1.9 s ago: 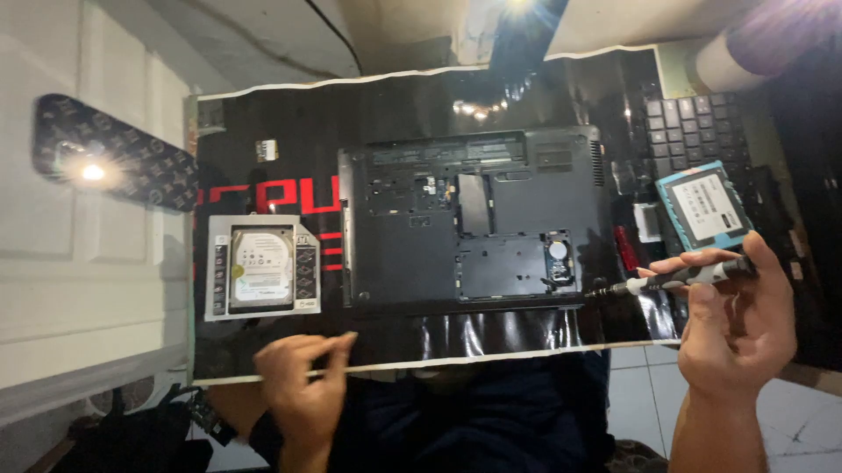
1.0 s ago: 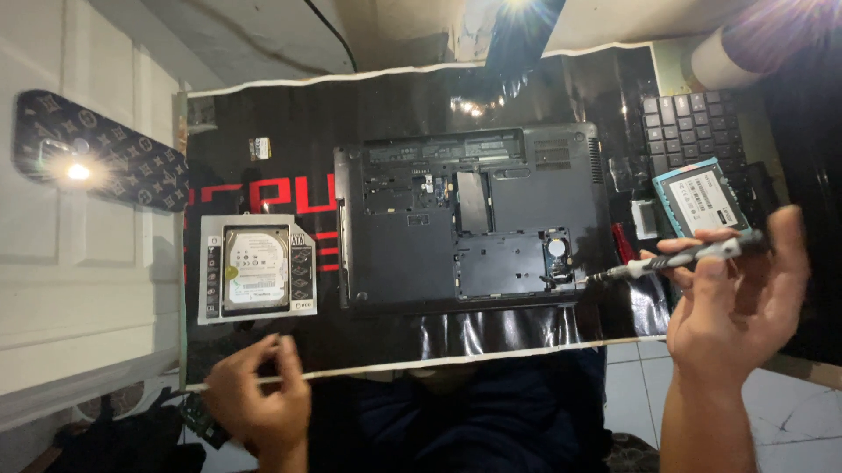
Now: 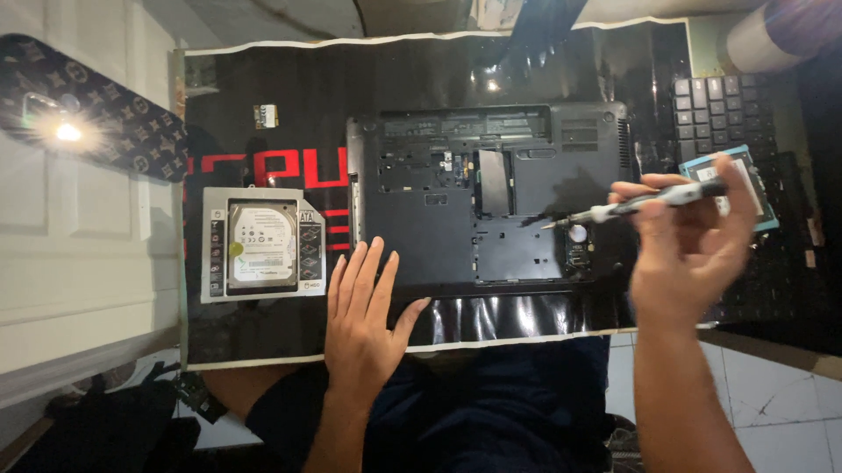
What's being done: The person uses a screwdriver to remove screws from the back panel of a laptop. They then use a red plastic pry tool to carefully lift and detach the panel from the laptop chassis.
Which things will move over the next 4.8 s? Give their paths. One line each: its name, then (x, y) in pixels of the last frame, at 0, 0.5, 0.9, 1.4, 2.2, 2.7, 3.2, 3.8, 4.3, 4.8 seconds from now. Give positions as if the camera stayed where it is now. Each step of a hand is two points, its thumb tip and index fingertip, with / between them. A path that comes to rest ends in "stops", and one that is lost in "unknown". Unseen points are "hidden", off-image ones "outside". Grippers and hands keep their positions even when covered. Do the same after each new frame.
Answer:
black and white precision screwdriver: (638, 204) (602, 208) (556, 211) (515, 207) (504, 203) (599, 219) (567, 201) (519, 196) (513, 199) (500, 208)
left hand: (425, 295)/(396, 257) (424, 297)/(396, 256) (425, 296)/(397, 257) (424, 296)/(396, 257) (424, 296)/(396, 257) (468, 234)/(510, 194) (453, 209)/(488, 176) (457, 207)/(483, 175) stops
right hand: (652, 195)/(720, 165) (621, 201)/(674, 164) (557, 217)/(604, 183) (514, 215)/(530, 183) (504, 212)/(504, 175) (584, 226)/(645, 179) (559, 207)/(615, 159) (510, 204)/(534, 154) (500, 207)/(515, 162) (494, 211)/(483, 178)

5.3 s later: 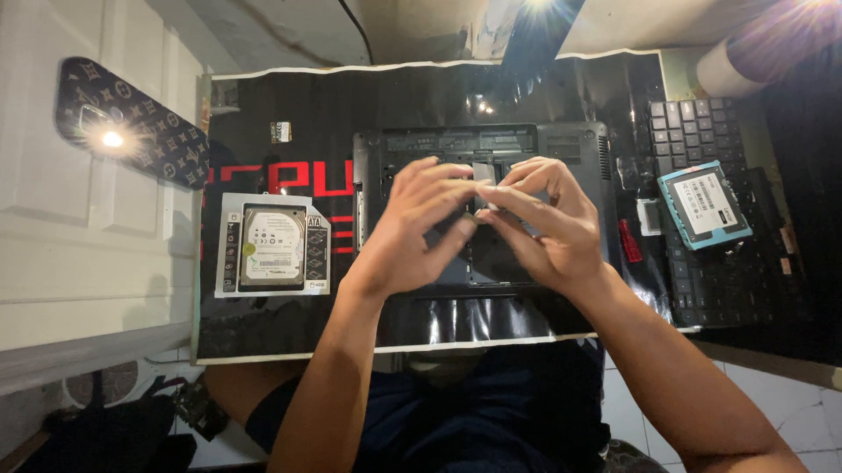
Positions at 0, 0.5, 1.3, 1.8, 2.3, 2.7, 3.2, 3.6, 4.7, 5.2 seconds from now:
black and white precision screwdriver: (489, 205) (496, 199) (505, 205) (583, 253) (582, 275) (600, 273) (638, 244) (655, 248) (600, 215) (593, 214)
left hand: (474, 223)/(484, 197) (493, 217)/(484, 196) (413, 243)/(422, 230) (430, 309)/(436, 291) (498, 297)/(503, 293) (451, 314)/(456, 324) (303, 315)/(297, 325) (300, 317)/(284, 317) (373, 316)/(369, 313) (424, 326)/(418, 321)
right hand: (485, 209)/(485, 190) (489, 206)/(490, 179) (506, 213)/(511, 169) (613, 257)/(658, 215) (618, 275)/(652, 236) (645, 270)/(674, 240) (674, 248)/(694, 231) (686, 254)/(728, 237) (584, 224)/(599, 196) (575, 219)/(594, 196)

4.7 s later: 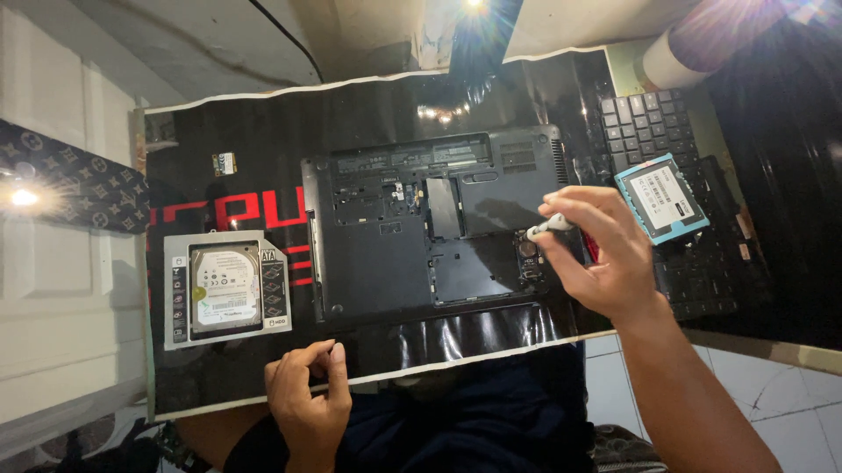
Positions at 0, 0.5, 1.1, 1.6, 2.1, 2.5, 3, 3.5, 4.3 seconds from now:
left hand: (338, 347)/(333, 345) (391, 352)/(384, 348) (405, 353)/(402, 348) stops
right hand: (539, 234)/(549, 207) (529, 231)/(543, 208) (547, 228)/(541, 205) (566, 228)/(555, 197) (527, 241)/(544, 208) (542, 239)/(551, 197) (534, 223)/(559, 197) (551, 224)/(561, 193) (557, 226)/(567, 189)

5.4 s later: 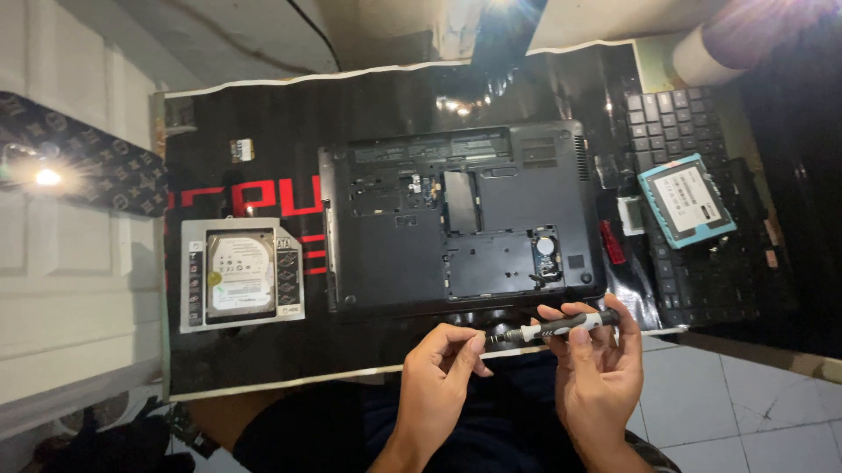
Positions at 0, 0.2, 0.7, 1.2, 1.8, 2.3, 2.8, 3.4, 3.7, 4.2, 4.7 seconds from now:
black and white precision screwdriver: (553, 328) (546, 322) (540, 317) (564, 290) (664, 243) (582, 283) (562, 264) (577, 221) (524, 231) (448, 253) (441, 261)
black laptop: (459, 218) (459, 218) (459, 218) (459, 218) (459, 218) (457, 219) (459, 213) (472, 187) (477, 181) stops
left hand: (479, 339)/(485, 344) (468, 337)/(474, 337) (465, 339)/(461, 338) (294, 350)/(287, 345) (281, 342)/(272, 343) (404, 329)/(333, 287) (403, 315)/(336, 279) (418, 283)/(349, 248) (420, 274)/(352, 240) (417, 282)/(355, 242) (345, 293)/(346, 280)
right hand: (579, 330)/(605, 296) (570, 324)/(595, 292) (558, 320)/(586, 286) (595, 289)/(639, 257) (696, 247)/(763, 225) (596, 286)/(642, 254) (588, 261)/(627, 224) (611, 214)/(652, 178) (542, 232)/(578, 192) (439, 259)/(437, 226) (427, 260)/(426, 248)

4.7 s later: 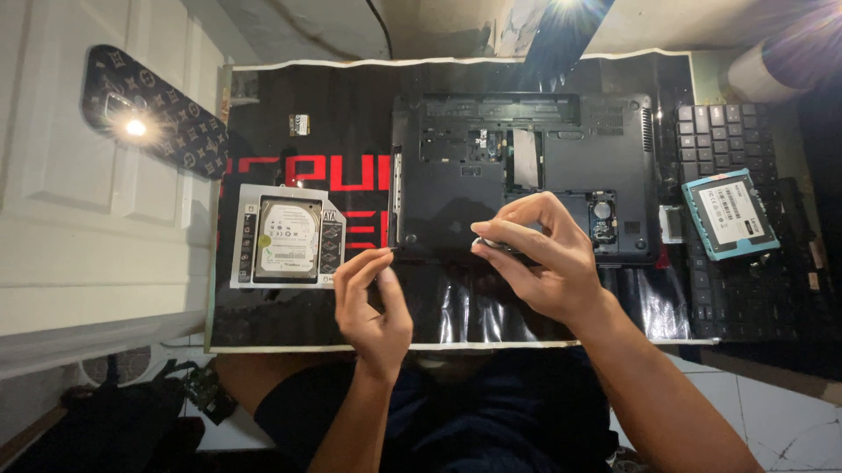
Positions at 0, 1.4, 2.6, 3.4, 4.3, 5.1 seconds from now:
black and white precision screwdriver: (489, 243) (578, 241) (485, 238) (485, 247) (480, 242) (488, 232)
left hand: (388, 269)/(391, 255) (422, 301)/(436, 305) (421, 297)/(435, 304) (458, 275)/(454, 242) (483, 251)/(473, 249) (492, 262)/(493, 234)
right hand: (475, 241)/(477, 228) (585, 246)/(639, 211) (473, 242)/(478, 220) (470, 247)/(480, 234) (468, 264)/(469, 228) (478, 239)/(476, 212)

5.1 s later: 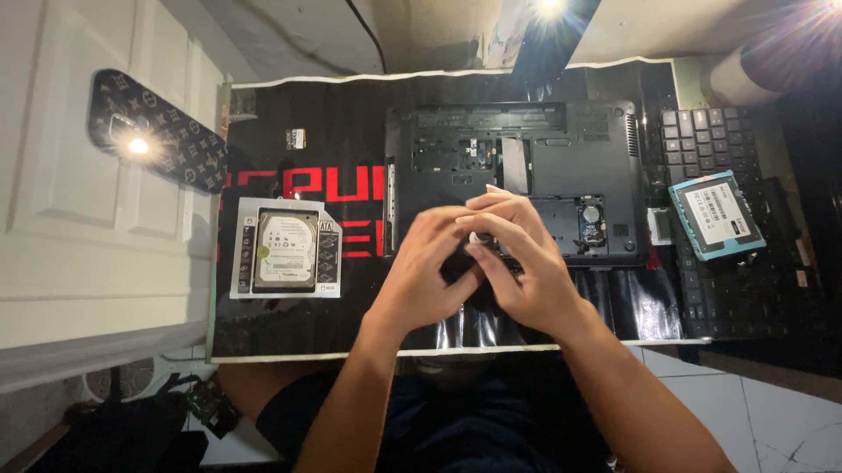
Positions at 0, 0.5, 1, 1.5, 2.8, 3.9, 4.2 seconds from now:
black and white precision screwdriver: (479, 238) (481, 240) (480, 238) (480, 238) (488, 237) (480, 248) (463, 252)
left hand: (485, 267)/(484, 239) (488, 262)/(482, 246) (484, 250)/(477, 243) (478, 265)/(463, 235) (473, 265)/(467, 247) (478, 268)/(483, 239) (481, 259)/(471, 241)
right hand: (468, 245)/(465, 219) (480, 244)/(473, 218) (481, 242)/(467, 216) (474, 247)/(468, 209) (486, 242)/(493, 206) (479, 251)/(468, 231) (463, 260)/(462, 247)

